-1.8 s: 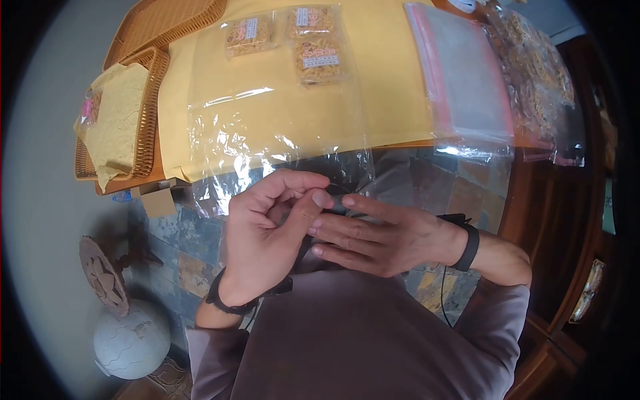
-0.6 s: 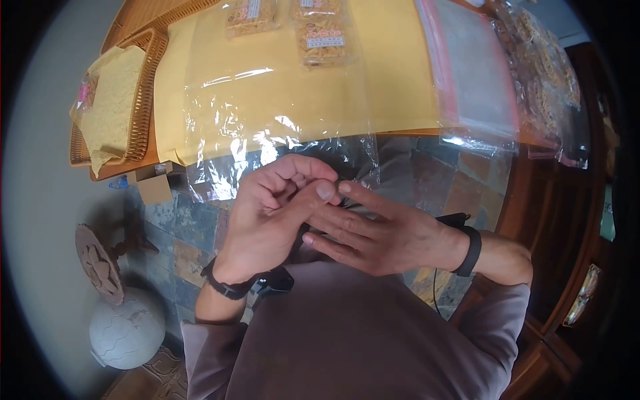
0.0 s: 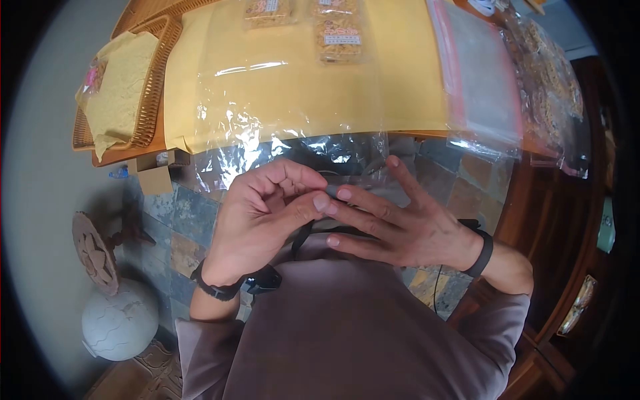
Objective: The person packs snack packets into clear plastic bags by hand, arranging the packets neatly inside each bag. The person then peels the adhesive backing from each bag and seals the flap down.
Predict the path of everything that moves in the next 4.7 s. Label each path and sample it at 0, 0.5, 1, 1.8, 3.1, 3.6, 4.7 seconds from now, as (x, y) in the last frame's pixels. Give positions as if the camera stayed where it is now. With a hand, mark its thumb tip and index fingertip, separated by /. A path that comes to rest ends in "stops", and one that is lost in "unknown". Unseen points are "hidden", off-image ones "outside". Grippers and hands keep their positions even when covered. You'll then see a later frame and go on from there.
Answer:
left hand: (321, 200)/(323, 184) (337, 199)/(335, 184) (335, 195)/(331, 173) (335, 196)/(345, 191) (357, 208)/(362, 196) (357, 209)/(359, 197) outside
right hand: (363, 236)/(329, 234) (368, 230)/(333, 221) (372, 229)/(342, 215) (370, 219)/(341, 206) (379, 224)/(370, 202) (380, 217)/(373, 214) (415, 189)/(419, 170)

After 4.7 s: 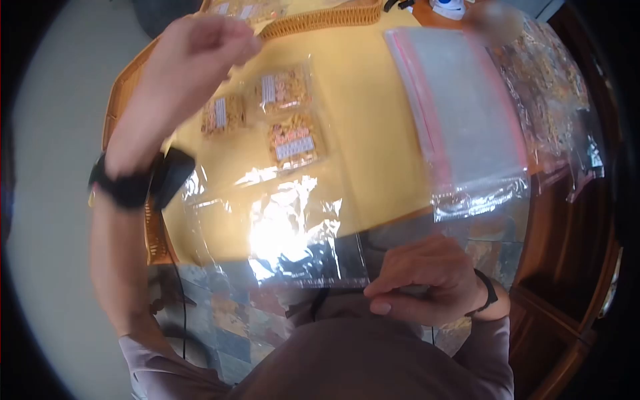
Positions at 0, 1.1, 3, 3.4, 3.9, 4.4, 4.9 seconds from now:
large clear plastic bag: (268, 175) (268, 175) (268, 175) (268, 175) (268, 175) (260, 187) (269, 182)
wrapped yellow snack packet: hidden hidden hidden (173, 218) (280, 350) (293, 347) (288, 353)
left hand: (259, 41)/(253, 44) (356, 7)/outside unknown
right hand: (374, 313)/(375, 299) (603, 279)/(606, 253) unknown

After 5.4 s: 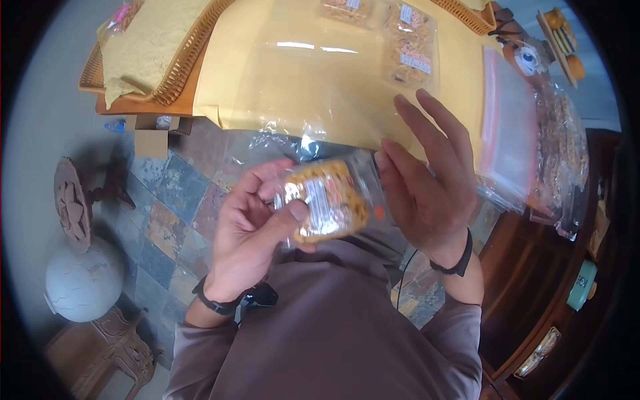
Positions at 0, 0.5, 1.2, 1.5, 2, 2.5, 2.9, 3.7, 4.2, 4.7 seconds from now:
wrapped yellow snack packet: (325, 200) (319, 71) (333, 43) (334, 46) (346, 42) stops
wrapped yellow snack packet: hidden hidden hidden hidden hidden hidden hidden outside (306, 241) (352, 168)
left hand: (304, 206)/(295, 162) (336, 169)/(307, 100) (330, 115)/(294, 63) (334, 113)/(302, 61) (336, 121)/(313, 68) (403, 196)/(442, 165) outside outside (254, 282)/(312, 180) (347, 196)/(340, 151)
right hand: (386, 156)/(396, 148) (381, 164)/(387, 150) (361, 166)/(369, 150) (359, 169)/(367, 157) (356, 172)/(366, 159) (451, 150)/(481, 126) (442, 135)/(462, 117) (447, 134)/(457, 123) (442, 138)/(459, 122) (402, 172)/(417, 170)

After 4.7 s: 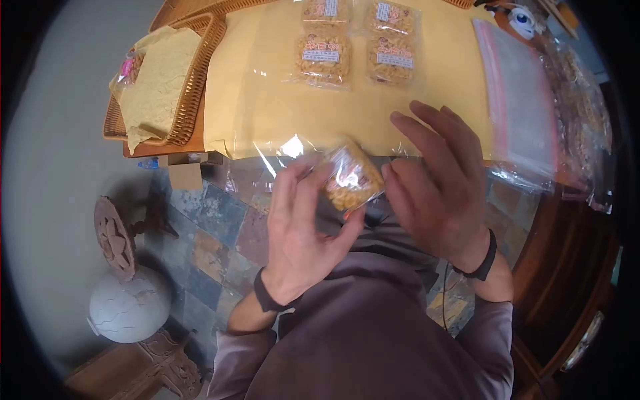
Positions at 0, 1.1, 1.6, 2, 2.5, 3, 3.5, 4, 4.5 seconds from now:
wrapped yellow snack packet: (351, 178) (391, 104) stops
wrapped yellow snack packet: hidden hidden hidden hidden outside (248, 99) (320, 243) (311, 111) (324, 105)
left hand: (350, 206)/(330, 164) (425, 48)/(424, 22) unknown
right hand: (398, 174)/(410, 168) (436, 133)/(457, 113) unknown

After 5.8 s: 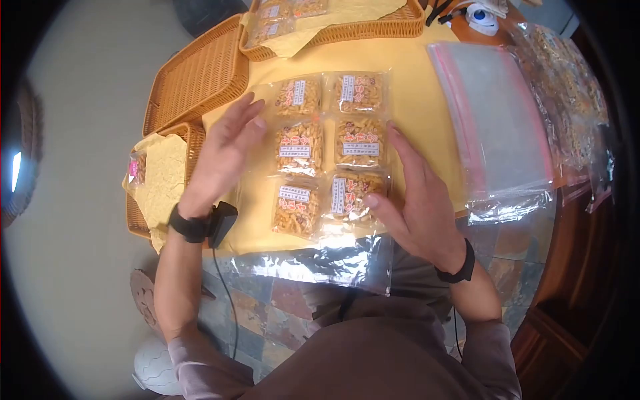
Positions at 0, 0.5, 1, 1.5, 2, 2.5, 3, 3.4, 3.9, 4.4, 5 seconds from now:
large clear plastic bag: (312, 175) (321, 164) (335, 160) (333, 160) (339, 152) (345, 152) (347, 156) (340, 150) (343, 146) (341, 142) (338, 151)
wrapped yellow snack packet: (358, 92) (358, 86) (359, 75) (356, 78) (349, 69) (344, 68) (345, 70) (335, 69) (337, 63) stops
wrapped yellow snack packet: (359, 143) (362, 137) (369, 121) (371, 126) (372, 112) (371, 106) (371, 108) (368, 95) (369, 89) stops
wrapped yellow snack packet: (298, 147) (305, 147) (317, 137) (319, 143) (324, 135) (325, 132) (326, 134) (324, 119) stops
wrapped yellow snack packet: (356, 196) (363, 184) (375, 171) (384, 173) (394, 156) (395, 148) (394, 150) (397, 134) stops
wrapped yellow snack packet: (295, 208) (303, 209) (321, 202) (323, 210) (342, 192) (350, 186) (349, 185) (354, 160) (355, 167) stops
left hand: (257, 117)/(258, 101) (275, 164)/(268, 124) (291, 155)/(282, 117) (295, 190)/(288, 141) (311, 182)/(299, 158) (314, 208)/(305, 175) (322, 246)/(333, 230) (320, 255)/(332, 230) (301, 163)/(304, 146) (292, 184)/(307, 147) (298, 19)/(283, 10)
right hand: (369, 198)/(395, 131) (360, 181)/(382, 120) (360, 167)/(384, 107) (345, 276)/(330, 221) (367, 269)/(359, 213) (365, 273)/(360, 235) (356, 283)/(350, 242) (352, 265)/(360, 211) (350, 252)/(356, 204) (367, 262)/(373, 224) (457, 235)/(469, 238)

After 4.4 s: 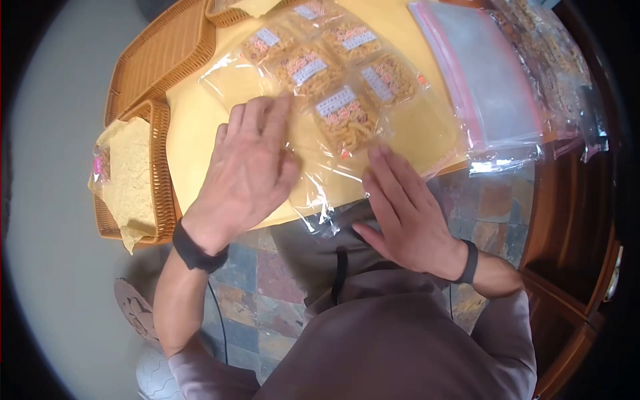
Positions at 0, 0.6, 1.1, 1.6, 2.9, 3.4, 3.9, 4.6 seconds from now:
large clear plastic bag: (322, 100) (320, 110) (320, 110) (320, 110) (329, 111) stops
wrapped yellow snack packet: outside outside outside hidden (372, 249) (320, 176) (298, 162) (290, 157)
left hand: (274, 147)/(288, 102) outside outside outside (308, 226)/(313, 225) (319, 238)/(317, 234) (316, 233)/(314, 219) (310, 225)/(314, 218)
right hand: (367, 228)/(371, 183) (463, 187)/(476, 189) (452, 220)/(461, 213) (440, 189)/(436, 182) (396, 258)/(373, 236) (346, 206)/(326, 204) (357, 253)/(333, 212) (330, 224)/(304, 173)

